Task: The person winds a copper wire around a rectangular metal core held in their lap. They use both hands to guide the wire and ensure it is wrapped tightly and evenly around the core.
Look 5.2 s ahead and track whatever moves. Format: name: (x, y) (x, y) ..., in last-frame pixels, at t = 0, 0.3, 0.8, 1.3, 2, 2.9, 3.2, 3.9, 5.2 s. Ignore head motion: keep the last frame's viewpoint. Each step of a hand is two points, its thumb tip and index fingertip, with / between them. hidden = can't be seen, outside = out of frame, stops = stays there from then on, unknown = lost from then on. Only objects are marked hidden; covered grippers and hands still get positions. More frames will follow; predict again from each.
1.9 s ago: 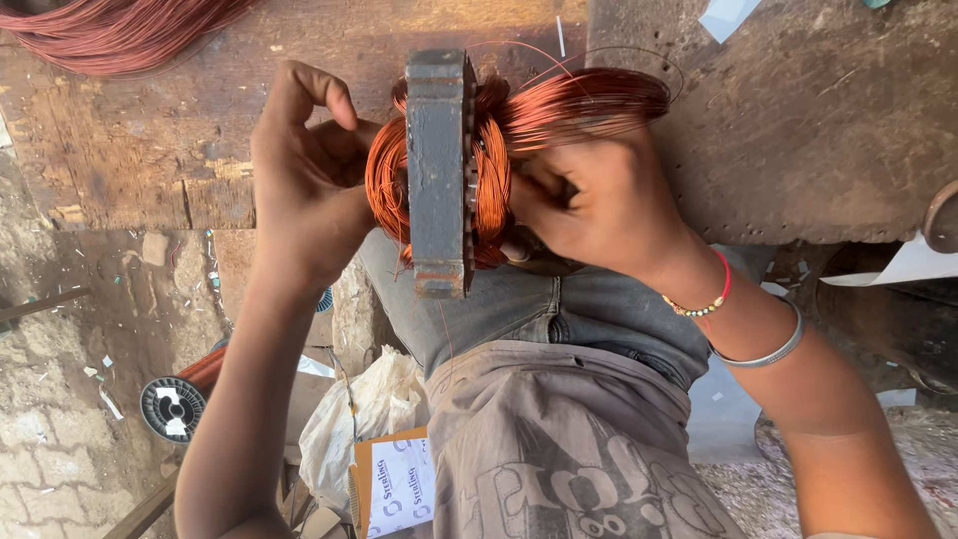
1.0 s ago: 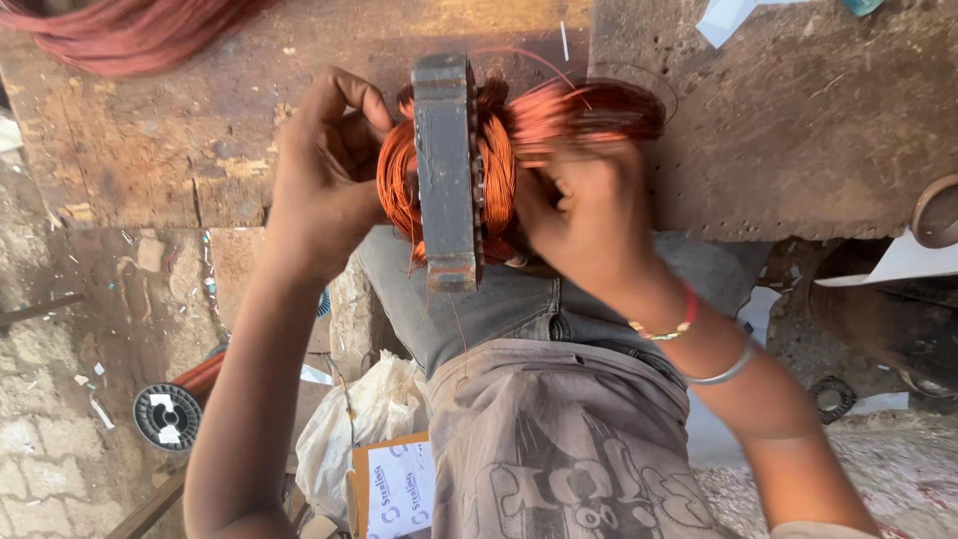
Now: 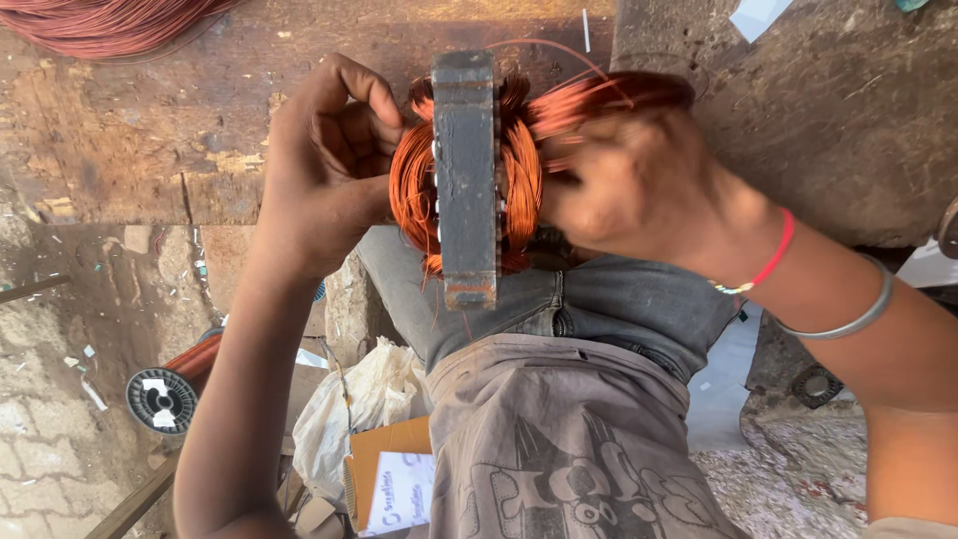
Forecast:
metal stator core with copper coils: (465, 178) (462, 169) (463, 167) (446, 162) (458, 173) (458, 173) (458, 173) (458, 173) (461, 165)
small white insulation paper piece: (754, 21) (754, 21) (754, 21) (754, 21) (749, 54) (753, 228) (687, 327) (553, 239) hidden
left hand: (435, 165)/(384, 120) (438, 155)/(393, 115) (434, 163)/(398, 114) (442, 158)/(392, 124) (391, 179)/(345, 147) (710, 271)/(744, 246) (667, 334)/(675, 308) (361, 383)/(339, 352) (422, 167)/(411, 149)
right hand: (547, 159)/(538, 165) (567, 235)/(575, 220) (547, 155)/(536, 146) (529, 161)/(539, 176) (765, 108)/(747, 75) (949, 246)/outside (696, 322)/(705, 309) (593, 245)/(588, 235) (550, 187)/(541, 189)

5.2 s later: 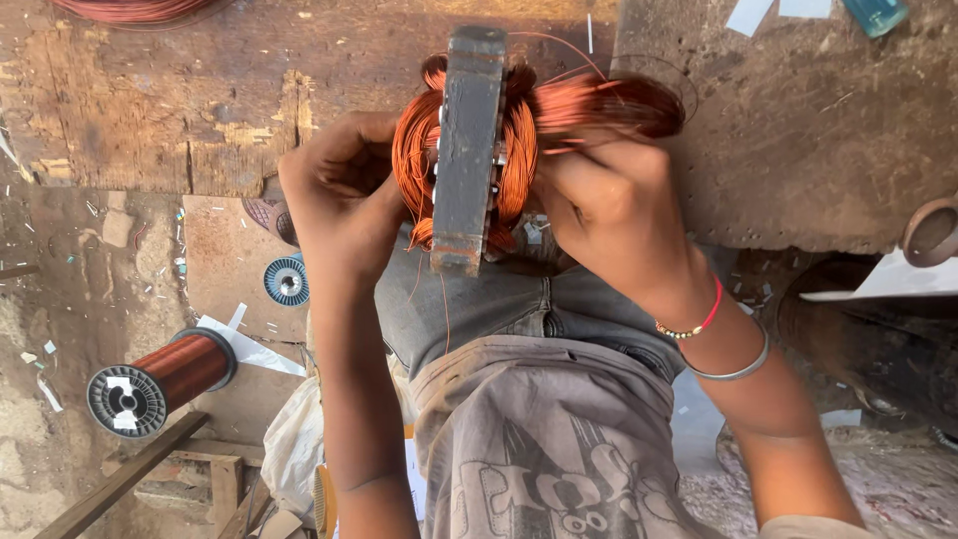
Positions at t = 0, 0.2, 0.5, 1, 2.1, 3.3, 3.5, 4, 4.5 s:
metal stator core with copper coils: (467, 150) (472, 152) (451, 176) (467, 133) (479, 118) (481, 124) (486, 123) (473, 116) (477, 117)
left hand: (428, 151)/(418, 134) (434, 153)/(426, 133) (398, 304)/(361, 229) (434, 84)/(449, 128) (416, 127)/(418, 94) (416, 115)/(440, 72) (415, 112)/(461, 81) (406, 124)/(437, 94) (438, 120)/(450, 94)
right hand: (550, 176)/(543, 177) (548, 184)/(553, 189) (597, 202)/(631, 173) (608, 120)/(607, 55) (599, 169)/(608, 139) (603, 172)/(608, 166) (591, 199)/(605, 182) (564, 160)/(560, 151) (544, 162)/(534, 149)

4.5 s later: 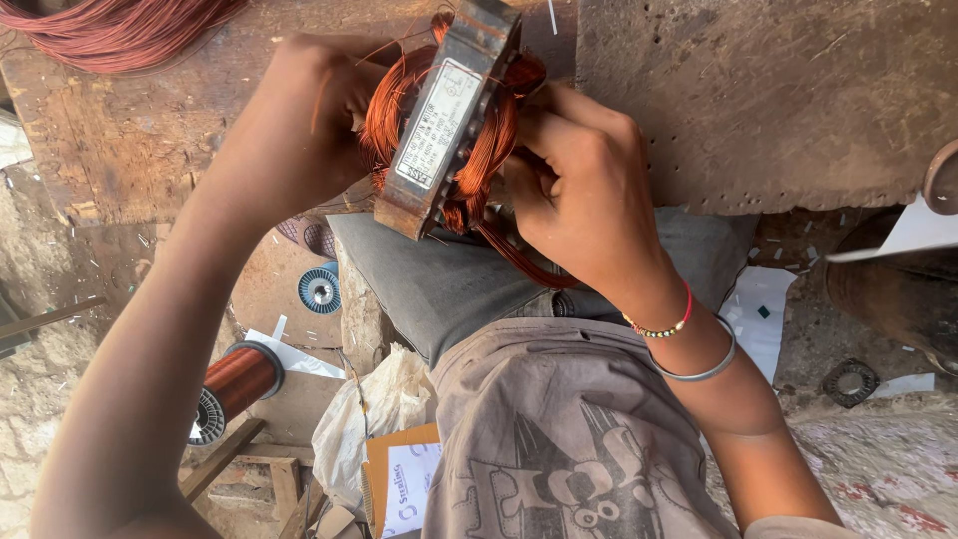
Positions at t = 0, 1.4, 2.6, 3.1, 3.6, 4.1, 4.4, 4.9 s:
metal stator core with copper coils: (445, 118) (414, 144) (423, 148) (422, 146) (423, 156) (447, 140) (452, 147) (453, 147)
left hand: (404, 127)/(410, 99) (396, 146)/(405, 102) (399, 141)/(393, 109) (390, 140)/(377, 123) (411, 139)/(416, 115) (419, 142)/(423, 116) (427, 134)/(426, 115) (405, 149)/(405, 130)
right hand: (517, 156)/(504, 144) (483, 175)/(494, 163) (487, 179)/(488, 170) (485, 182)/(482, 164) (481, 184)/(483, 170) (531, 195)/(518, 185) (530, 219)/(499, 199) (533, 224)/(501, 198)

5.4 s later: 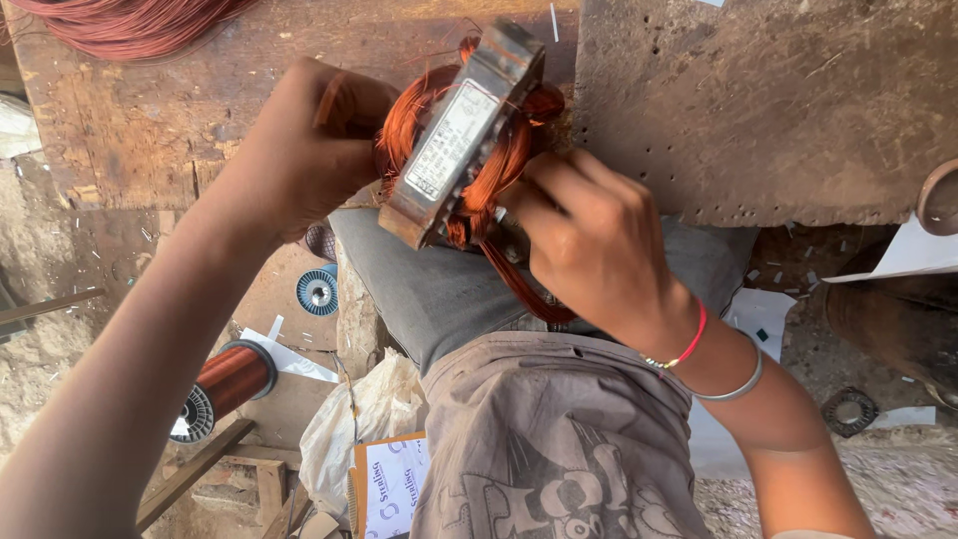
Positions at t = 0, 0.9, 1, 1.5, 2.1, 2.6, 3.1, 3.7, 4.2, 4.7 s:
metal stator core with copper coils: (458, 135) (471, 133) (467, 141) (462, 136) (468, 143) (471, 141) (469, 140) (464, 141) (457, 155) (481, 160)
small white insulation paper piece: hidden hidden hidden hidden hidden hidden hidden hidden (684, 15) (701, 163)
left hand: (425, 152)/(429, 131) (407, 161)/(418, 144) (402, 165)/(415, 144) (424, 154)/(441, 130) (432, 151)/(445, 124) (438, 150)/(450, 118) (453, 141)/(443, 129) (408, 147)/(408, 145) (410, 151)/(416, 143) (303, 265)/(299, 254)
right hand: (533, 205)/(510, 192) (551, 227)/(520, 191) (549, 229)/(516, 193) (532, 206)/(532, 178) (542, 200)/(532, 192) (534, 214)/(524, 200) (535, 224)/(517, 203) (548, 222)/(514, 192) (633, 182)/(605, 139) (656, 228)/(685, 186)

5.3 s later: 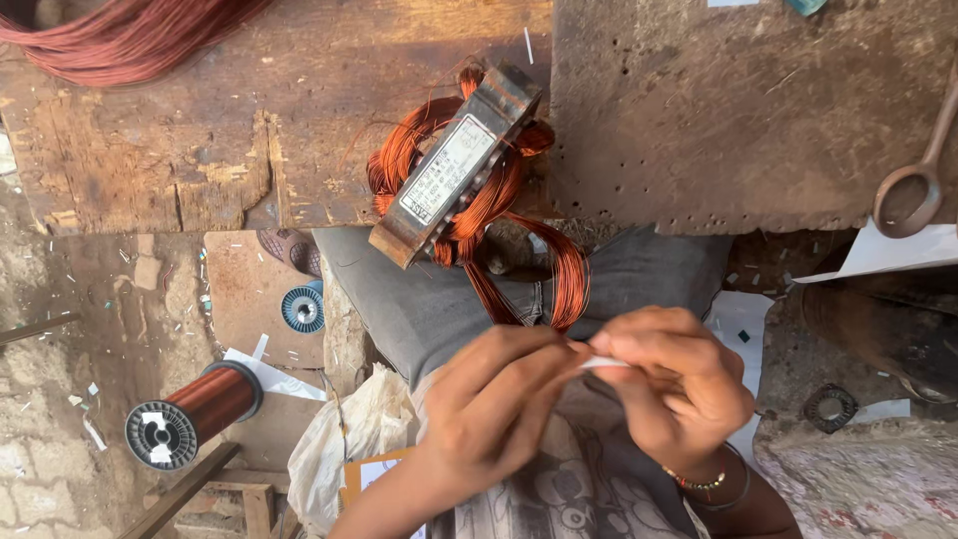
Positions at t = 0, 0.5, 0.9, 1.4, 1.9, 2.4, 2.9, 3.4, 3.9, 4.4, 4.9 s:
metal stator core with copper coils: (454, 166) (454, 166) (454, 166) (463, 170) (461, 160) (456, 162) (459, 165) (454, 201) (454, 201) (454, 201) (460, 184)
small white insulation paper piece: (603, 362) (564, 362) (540, 313) hidden hidden hidden hidden hidden hidden hidden hidden
left hand: (580, 376)/(578, 348) (549, 383)/(545, 362) (442, 358)/(444, 339) (393, 163)/(420, 147) (404, 151)/(430, 127) (393, 187)/(415, 161) (398, 178)/(420, 160) (519, 333)/(527, 288) (542, 286)/(522, 273) (521, 269)/(516, 263) (399, 237)/(357, 198)
right hand: (615, 355)/(628, 342) (579, 371)/(588, 337) (564, 309)/(562, 292) (511, 208)/(516, 220) (514, 195)/(504, 193) (631, 244)/(575, 249) (539, 303)/(527, 285) (547, 326)/(553, 328) (642, 263)/(654, 204) (594, 227)/(555, 205) (542, 182)/(521, 201)

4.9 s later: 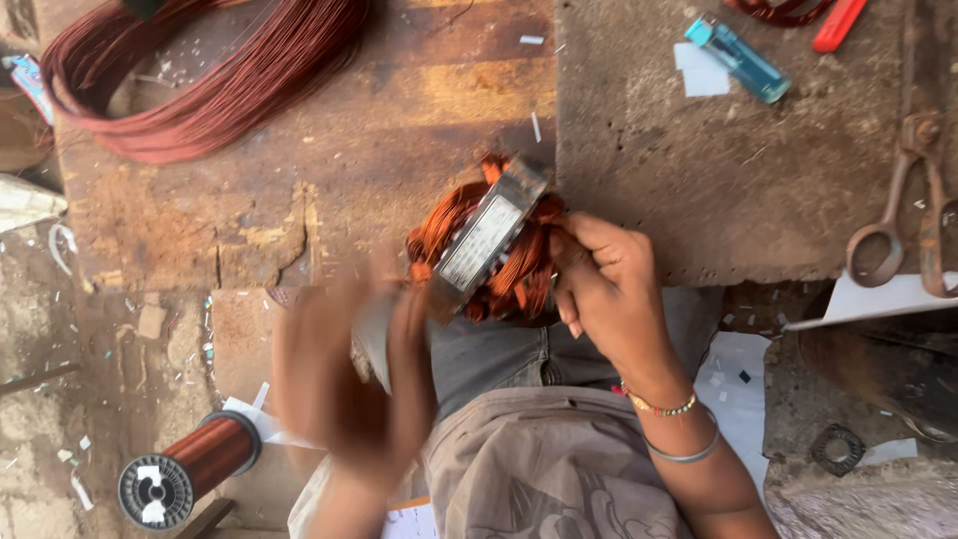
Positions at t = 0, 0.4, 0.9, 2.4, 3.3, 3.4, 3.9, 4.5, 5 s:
metal stator core with copper coils: (485, 237) (456, 224) (467, 225) (468, 231) (473, 232) (471, 236) (471, 233) (461, 233) (470, 235)
left hand: (443, 287)/(409, 255) (441, 268)/(421, 239) (372, 220)/(378, 196) (464, 239)/(476, 218) (458, 224)/(472, 211) (461, 224)/(472, 213) (461, 223)/(477, 216) (449, 225)/(466, 218) (433, 212)/(442, 210)
right hand: (556, 234)/(538, 251) (554, 203)/(534, 206) (553, 212)/(535, 205) (549, 236)/(547, 225) (552, 239)/(554, 228) (570, 243)/(571, 239) (633, 361)/(626, 361) (554, 235)/(543, 238) (546, 226)/(564, 243)

